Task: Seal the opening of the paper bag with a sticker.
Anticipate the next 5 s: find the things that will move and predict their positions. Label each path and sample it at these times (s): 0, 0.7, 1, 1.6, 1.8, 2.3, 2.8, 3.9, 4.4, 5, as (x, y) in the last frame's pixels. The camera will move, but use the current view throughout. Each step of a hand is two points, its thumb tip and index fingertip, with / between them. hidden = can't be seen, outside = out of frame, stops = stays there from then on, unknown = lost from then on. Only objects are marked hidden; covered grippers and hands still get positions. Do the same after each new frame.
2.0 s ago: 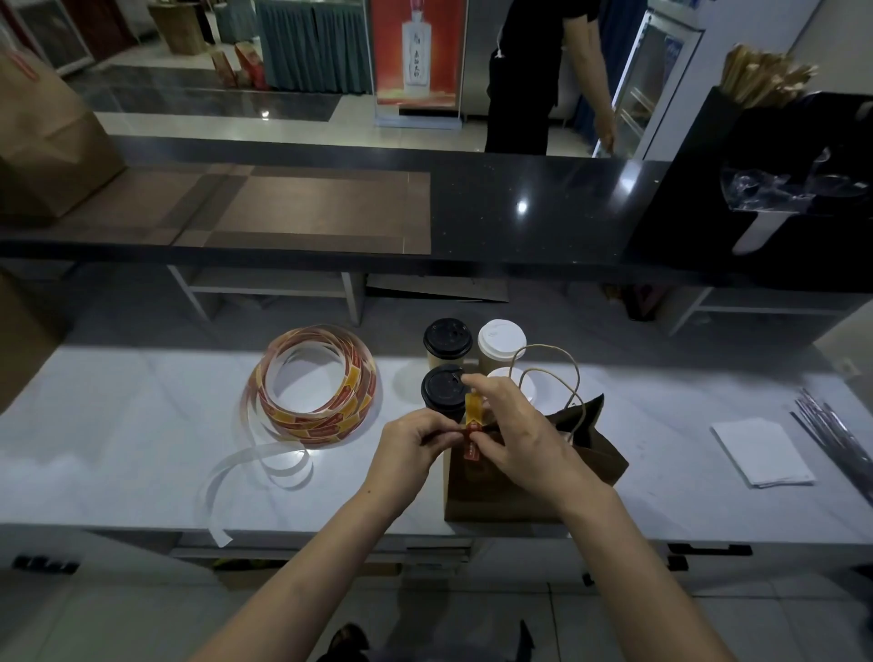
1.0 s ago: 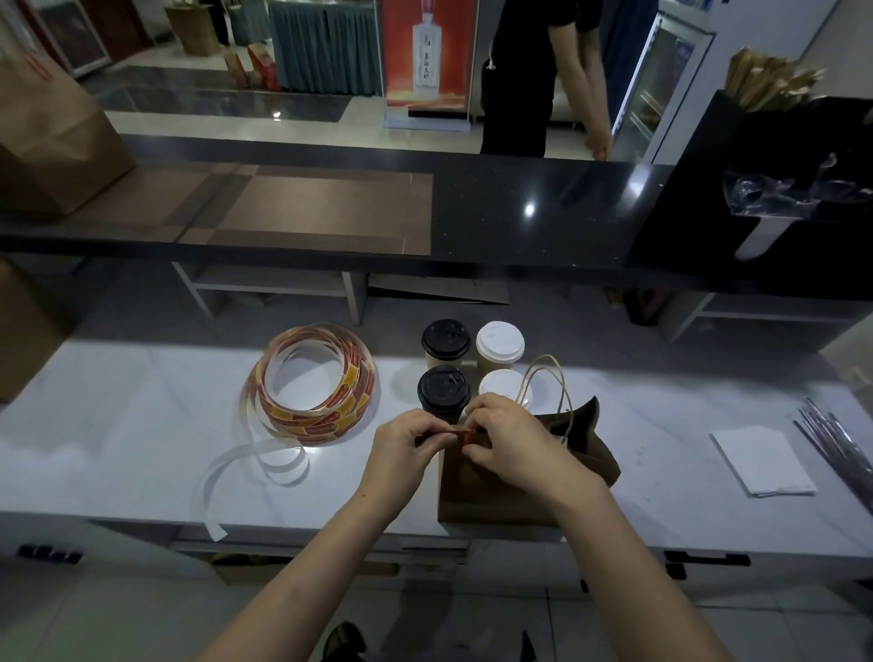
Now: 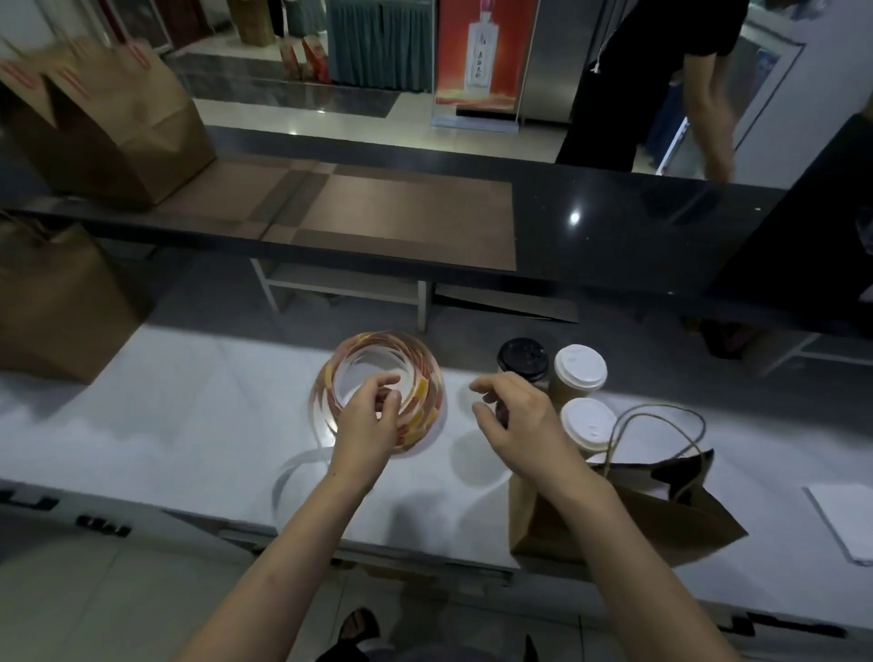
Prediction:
red and yellow sticker: hidden hidden hidden (296, 385) (299, 375) (309, 362) (314, 360) (327, 342) (325, 317) (326, 313)
left hand: (392, 391)/(399, 378) (264, 410)/(275, 403) (258, 422)/(269, 417) (265, 412)/(275, 410) (278, 402)/(286, 403) (309, 387)/(313, 385) (318, 389)/(322, 384) (313, 398)/(317, 394) (310, 390)/(314, 387) (306, 390)/(302, 388)
right hand: (476, 404)/(470, 389) (318, 403)/(319, 407) (302, 424)/(308, 423) (305, 401)/(308, 392) (305, 393)/(312, 383) (315, 384)/(317, 378) (317, 383)/(319, 377) (345, 314)/(344, 316) (350, 287)/(344, 290) (353, 309)/(345, 311)

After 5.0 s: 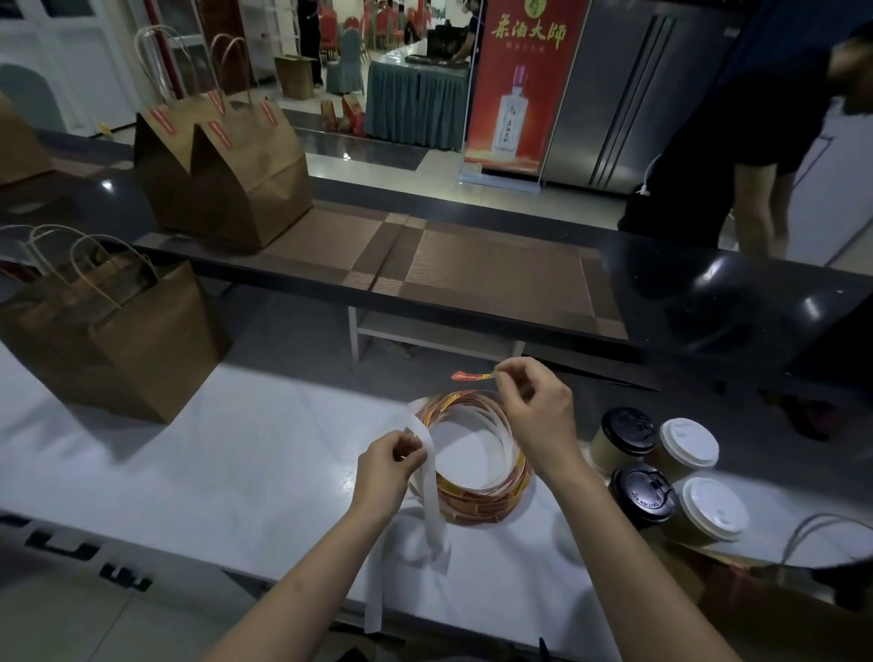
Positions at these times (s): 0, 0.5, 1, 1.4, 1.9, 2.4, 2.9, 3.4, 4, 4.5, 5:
brown paper bag with handles: (771, 607) (771, 607) (771, 607) (771, 607) (796, 642) (761, 627) (741, 621) (738, 619) (728, 612) stops
red and yellow sticker: (737, 580) (737, 580) (737, 580) (737, 580) (734, 578) (732, 576) (712, 572) (713, 571) (694, 561) stops
red and yellow sticker: (473, 377) (480, 404) (581, 398) (773, 442) outside outside outside outside outside outside outside
left hand: (423, 452)/(422, 450) (418, 457)/(414, 460) (522, 455)/(520, 458) (716, 512)/(716, 510) outside outside/(844, 550) (863, 596)/(843, 569) (855, 588)/(834, 566) (857, 587)/(831, 563) (854, 589)/(833, 568) (857, 589)/(836, 569)
right hand: (502, 375)/(496, 376) (508, 412)/(506, 414) (617, 410)/(627, 395) (825, 461)/(844, 444) outside outside outside outside outside outside outside

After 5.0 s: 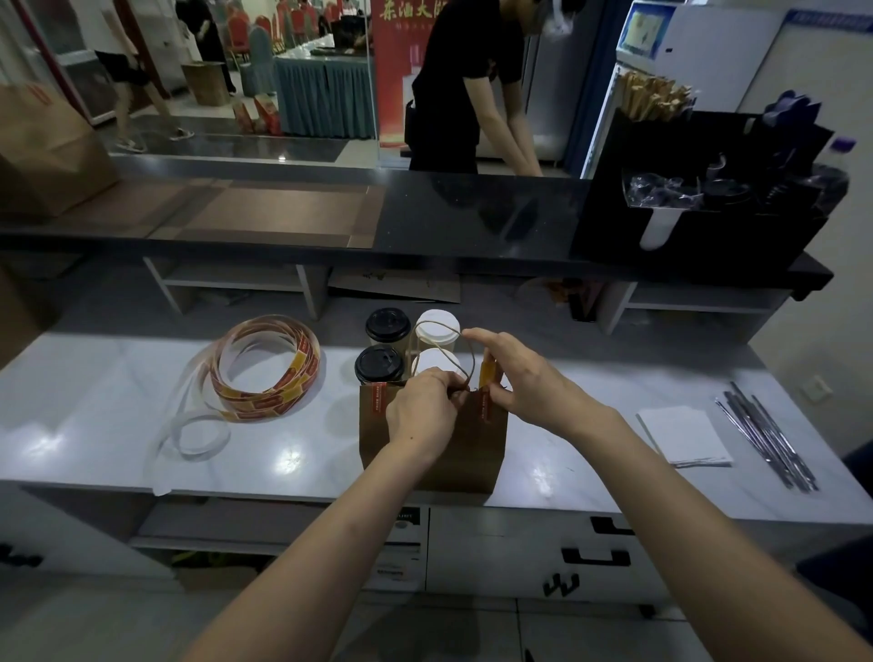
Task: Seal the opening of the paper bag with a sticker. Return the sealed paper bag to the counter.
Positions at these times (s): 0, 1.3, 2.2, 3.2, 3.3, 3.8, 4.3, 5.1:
brown paper bag with handles: (435, 441) (434, 442) (435, 441) (439, 441) (438, 441) (436, 442) (427, 408) (174, 311)
red and yellow sticker: (378, 397) (378, 396) (380, 394) hidden hidden (382, 400) (363, 359) (75, 259)
red and yellow sticker: (486, 385) (484, 393) (486, 404) (486, 403) (487, 407) (488, 409) (482, 364) (218, 229)
left hand: (462, 383)/(459, 375) (466, 385)/(462, 375) (467, 384)/(464, 376) (420, 381)/(413, 372) (403, 379)/(393, 367) (374, 392)/(381, 389) (349, 347)/(355, 345) (49, 248)/(61, 247)
right hand: (490, 387)/(465, 330) (487, 399)/(485, 384) (487, 401)/(485, 400) (484, 405)/(489, 386) (488, 398)/(490, 385) (499, 403)/(494, 404) (496, 351)/(491, 353) (224, 209)/(216, 215)

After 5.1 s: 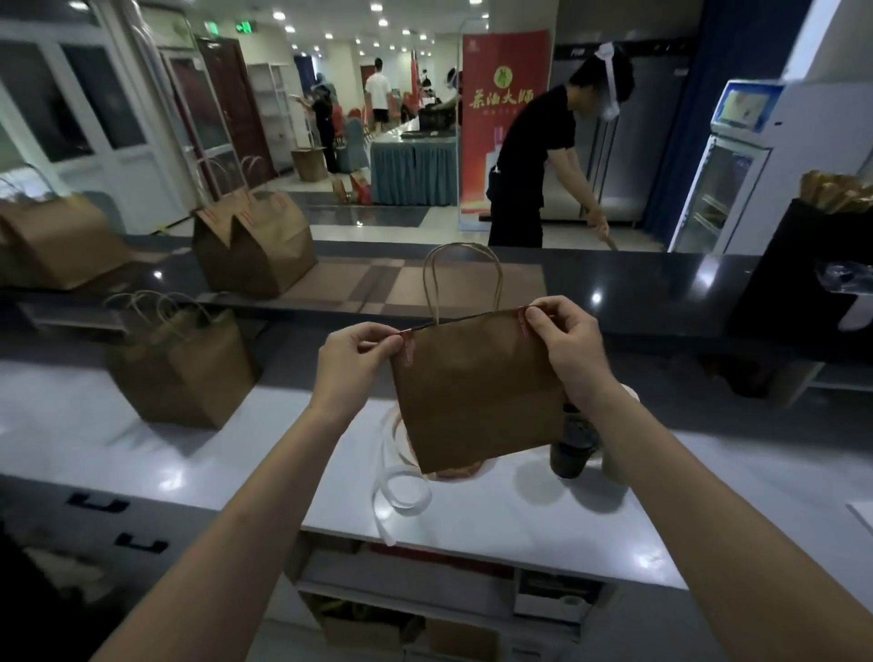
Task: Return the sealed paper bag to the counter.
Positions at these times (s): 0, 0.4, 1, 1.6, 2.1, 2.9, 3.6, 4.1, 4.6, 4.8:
brown paper bag with handles: (479, 389) (405, 353) (354, 304) (309, 247) (303, 239) (303, 247) stops
red and yellow sticker: (408, 345) (334, 310) (296, 262) (280, 209) (287, 206) (293, 222) stops
red and yellow sticker: (524, 325) (451, 287) (381, 243) (328, 195) (331, 194) (328, 208) (327, 217) stops
open brown paper bag with handles: (198, 374) (198, 374) (198, 374) (198, 374) (198, 374) (198, 374) (198, 374) (198, 374) (198, 374) (215, 382)
left hand: (399, 338)/(403, 337) (303, 325)/(317, 315) (279, 286)/(290, 279) (257, 232)/(270, 239) (261, 225)/(271, 225) (262, 239)/(268, 230) (245, 225)/(247, 219) (158, 262)/(163, 260) (136, 328)/(141, 328) (142, 336)/(146, 333)
right hand: (531, 309)/(523, 314) (441, 269)/(437, 274) (362, 223)/(367, 212) (325, 239)/(323, 228) (293, 244)/(315, 220) (304, 256)/(314, 233) (289, 228)/(292, 217) (219, 252)/(215, 246) (203, 297)/(203, 298) (201, 305)/(203, 306)

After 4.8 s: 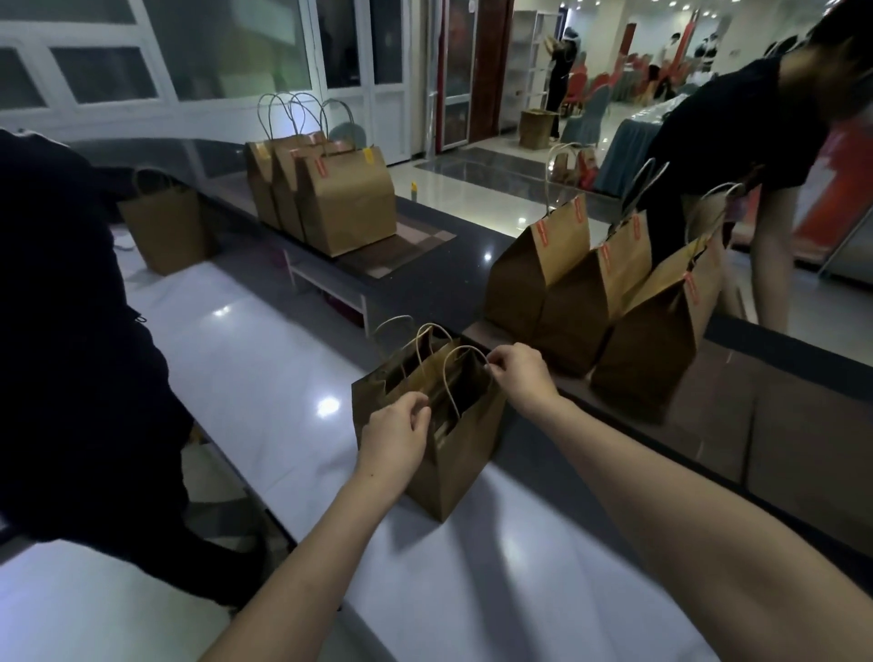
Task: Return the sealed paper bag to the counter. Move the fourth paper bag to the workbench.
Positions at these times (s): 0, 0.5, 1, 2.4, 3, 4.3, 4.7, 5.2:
open brown paper bag with handles: (450, 440) (454, 441) (464, 453) outside hidden hidden hidden hidden
left hand: (424, 405)/(425, 395) (433, 416)/(433, 421) (428, 422)/(422, 432) outside unknown
right hand: (490, 362)/(488, 360) (478, 376)/(484, 379) (508, 385)/(516, 391) unknown

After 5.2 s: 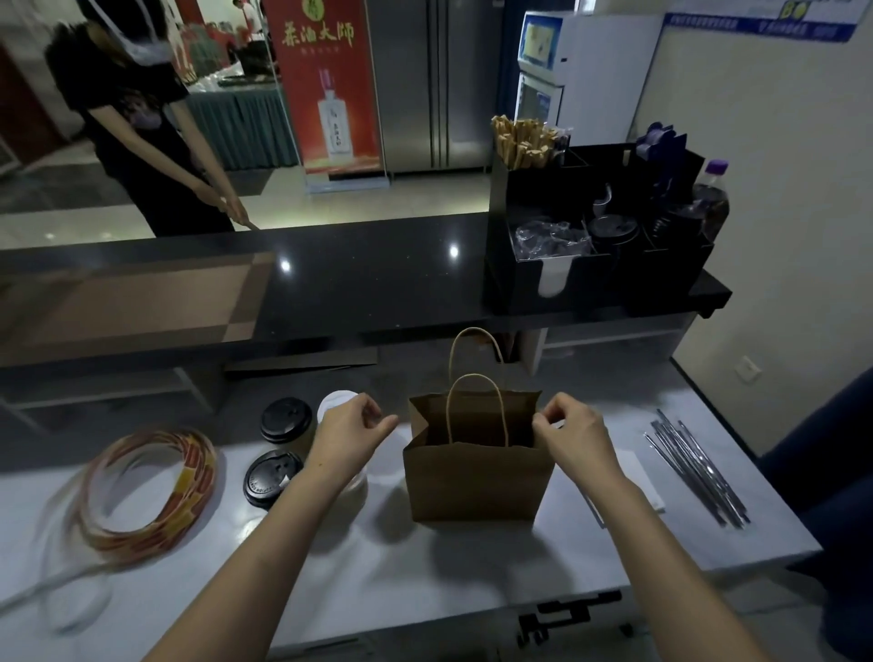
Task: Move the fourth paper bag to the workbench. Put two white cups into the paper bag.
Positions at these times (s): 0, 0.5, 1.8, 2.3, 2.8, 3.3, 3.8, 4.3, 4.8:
paper cup with white lid: (341, 485) (343, 474) (380, 362) (434, 350) (476, 376) (491, 401) (475, 383) (463, 374) (465, 381)
left hand: (395, 417)/(379, 421) (364, 474)/(341, 444) (398, 353)/(371, 306) (454, 344)/(430, 294) (499, 366)/(478, 323) (509, 391)/(488, 357) (490, 378)/(463, 345) (474, 363)/(445, 341) (476, 371)/(449, 344)
right hand: (539, 415)/(544, 423) (528, 411)/(532, 419) stops

